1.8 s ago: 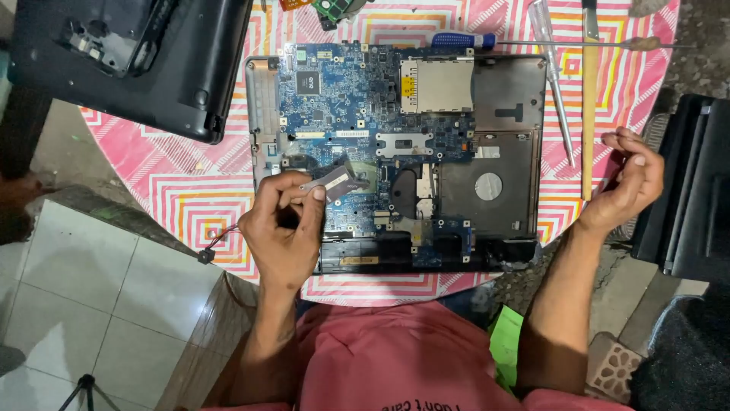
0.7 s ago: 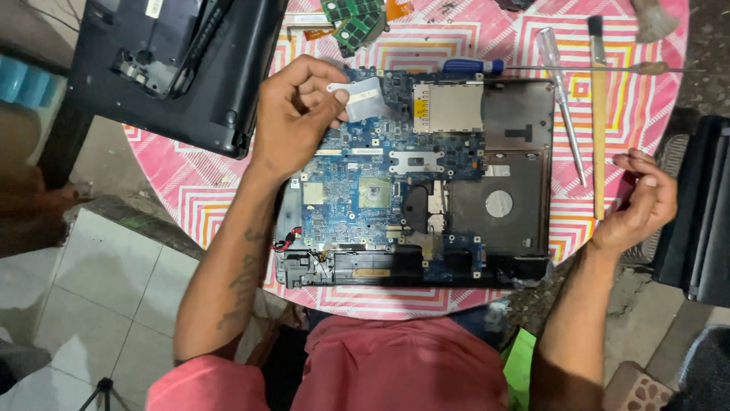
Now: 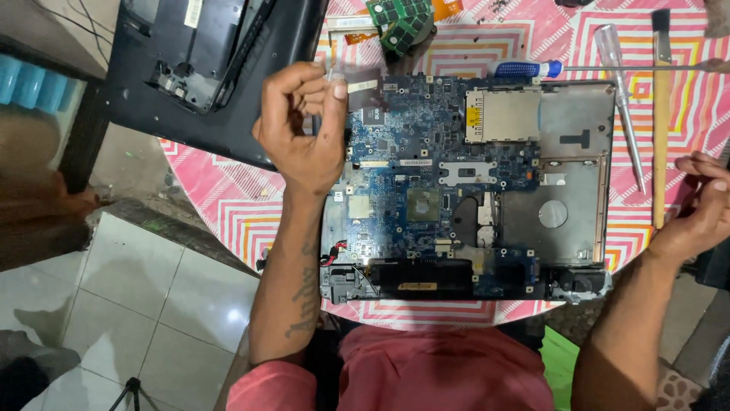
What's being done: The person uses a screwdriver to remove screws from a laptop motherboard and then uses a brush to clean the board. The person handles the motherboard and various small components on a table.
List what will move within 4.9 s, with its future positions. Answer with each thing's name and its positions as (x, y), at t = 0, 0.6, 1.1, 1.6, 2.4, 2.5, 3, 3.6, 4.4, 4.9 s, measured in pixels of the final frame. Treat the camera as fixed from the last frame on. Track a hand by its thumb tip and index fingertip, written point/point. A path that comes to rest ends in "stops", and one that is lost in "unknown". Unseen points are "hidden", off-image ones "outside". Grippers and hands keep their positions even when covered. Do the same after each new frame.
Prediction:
small silver metal bracket plate: (362, 88) (342, 94) (349, 96) (365, 104) (390, 120) (388, 119) (379, 109) (409, 157) (434, 203) (429, 201)
left hand: (337, 83)/(321, 72) (317, 91)/(313, 74) (323, 97)/(325, 87) (340, 101)/(341, 89) (365, 114)/(362, 107) (366, 116)/(358, 106) (355, 107)/(352, 99) (382, 145)/(393, 151) (438, 197)/(448, 181) (431, 202)/(438, 183)

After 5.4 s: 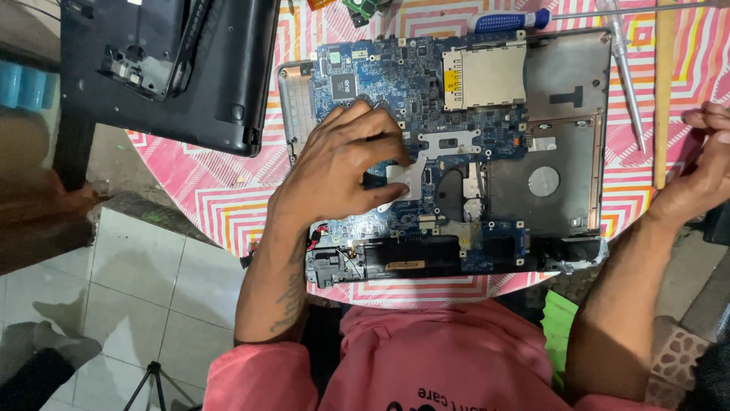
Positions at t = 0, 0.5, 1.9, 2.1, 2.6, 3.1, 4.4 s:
long screwdriver with blue and white handle: (608, 13) (608, 13) (608, 13) (608, 13) (619, 13) outside (659, 96)
left hand: (413, 187)/(405, 165) (413, 188)/(403, 164) (410, 193)/(401, 165) (411, 190)/(404, 168) (404, 190)/(400, 172) (401, 186)/(400, 171) (432, 205)/(432, 194)
right hand: outside/(698, 127) (729, 138)/(704, 125) (722, 132)/(709, 125) (726, 130)/(715, 121) (672, 32)/(690, 11) outside (541, 171)/(531, 174)

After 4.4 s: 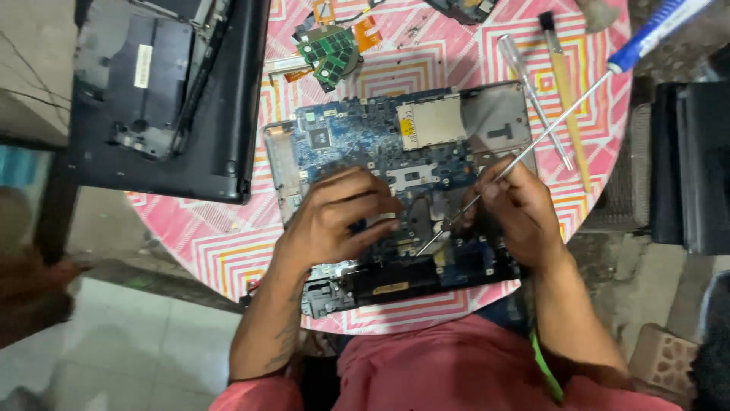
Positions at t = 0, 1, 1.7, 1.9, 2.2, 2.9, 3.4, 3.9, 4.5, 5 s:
long screwdriver with blue and white handle: (555, 123) (548, 164) (548, 198) (553, 189) (553, 184) (548, 203) (560, 188) (564, 192) (563, 187) (564, 185)
left hand: (402, 222)/(401, 213) (399, 216)/(395, 208) (397, 206)/(398, 210) (391, 204)/(392, 206) (399, 206)/(399, 199) (391, 207)/(389, 205) (345, 171)/(364, 170) (368, 178)/(366, 180) (364, 174)/(370, 180) (370, 176)/(376, 171)
right hand: (486, 188)/(480, 192) (440, 195)/(433, 195) (446, 197)/(436, 197) (449, 193)/(443, 193) (446, 190)/(436, 192) (442, 200)/(433, 198) (496, 185)/(479, 185) (502, 185)/(487, 184) (513, 180)/(497, 180) (512, 181)/(498, 181)

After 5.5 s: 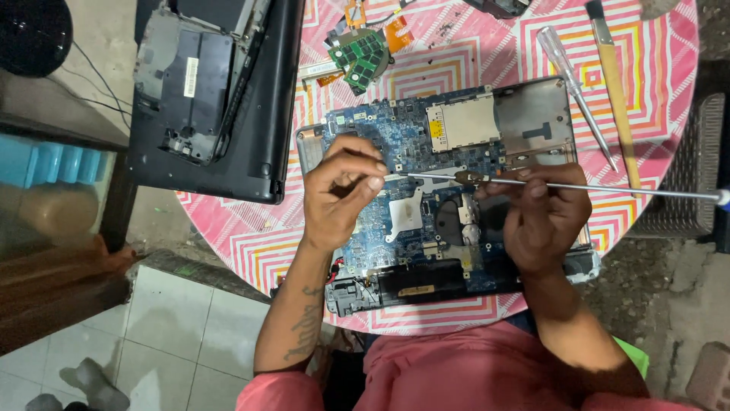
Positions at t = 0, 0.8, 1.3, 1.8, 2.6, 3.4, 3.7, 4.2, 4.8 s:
long screwdriver with blue and white handle: (605, 190) (602, 237) (602, 242) (608, 249) (659, 242) (584, 203) (560, 192) (535, 184) (517, 196)
left hand: (377, 174)/(383, 173) (357, 224)/(356, 210) (363, 226)/(358, 216) (367, 219)/(361, 208) (369, 237)/(366, 200) (401, 223)/(399, 202) stops
right hand: (541, 183)/(528, 183) (539, 233)/(518, 224) (543, 236)/(520, 229) (542, 240)/(517, 228) (597, 240)/(572, 223) (470, 230)/(461, 229) (450, 225)/(447, 231) (419, 229)/(418, 233) (406, 238)/(407, 231)

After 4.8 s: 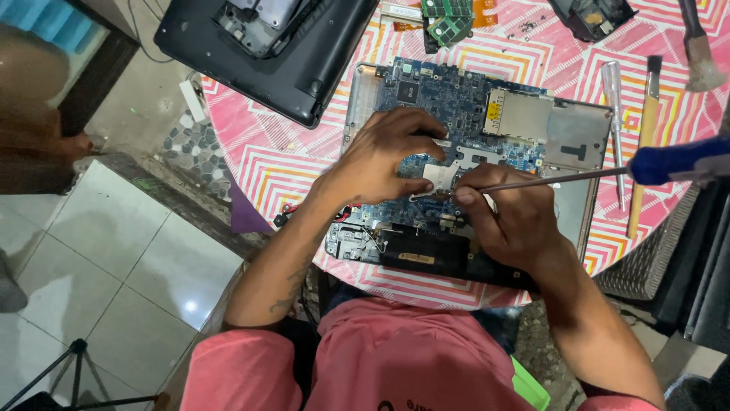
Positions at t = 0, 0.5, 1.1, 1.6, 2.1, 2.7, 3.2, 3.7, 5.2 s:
long screwdriver with blue and white handle: (587, 176) (519, 167) (529, 156) (515, 156) (500, 167) (506, 190) (494, 195) (555, 217) (476, 143)
left hand: (432, 185)/(442, 159) (439, 195)/(439, 166) (445, 199)/(442, 162) (463, 214)/(447, 161) (482, 204)/(487, 196) (481, 214)/(496, 206) (489, 224)/(499, 214) (493, 215)/(501, 208) (459, 193)/(464, 182)
right hand: (460, 189)/(457, 185) (435, 197)/(431, 192) (429, 194)/(439, 196) (439, 191)/(449, 202) (441, 192)/(459, 199) (468, 196)/(451, 199) (472, 199)/(445, 197) outside (665, 204)/(621, 118)

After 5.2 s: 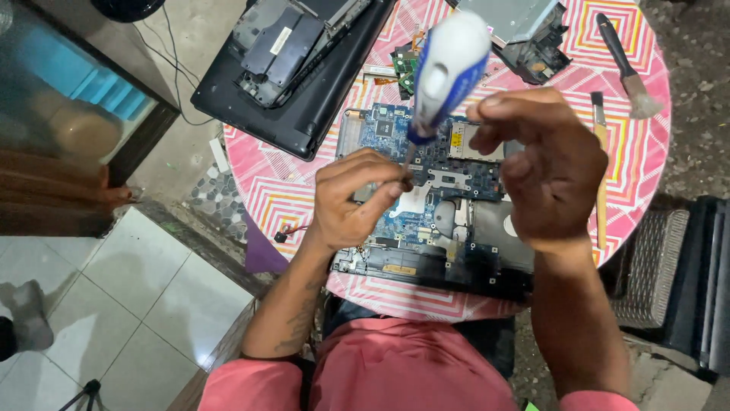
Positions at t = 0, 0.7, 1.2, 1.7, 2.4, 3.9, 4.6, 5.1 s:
long screwdriver with blue and white handle: (413, 146) (517, 124) (591, 121) (658, 166) (666, 242) (644, 173) (592, 165) (602, 164)
left hand: (403, 185)/(409, 178) (483, 168)/(492, 157) (479, 182)/(488, 178) (468, 159)/(467, 157) (456, 78)/(463, 78) (447, 143)/(454, 144) (449, 158)/(453, 154) (449, 162)/(454, 143)
right hand: (513, 161)/(494, 114) (456, 188)/(451, 204) (509, 167)/(499, 178) (557, 165)/(550, 170) (559, 221)/(553, 224) (559, 163)/(559, 169) (550, 157)/(545, 161) (550, 156)/(544, 158)

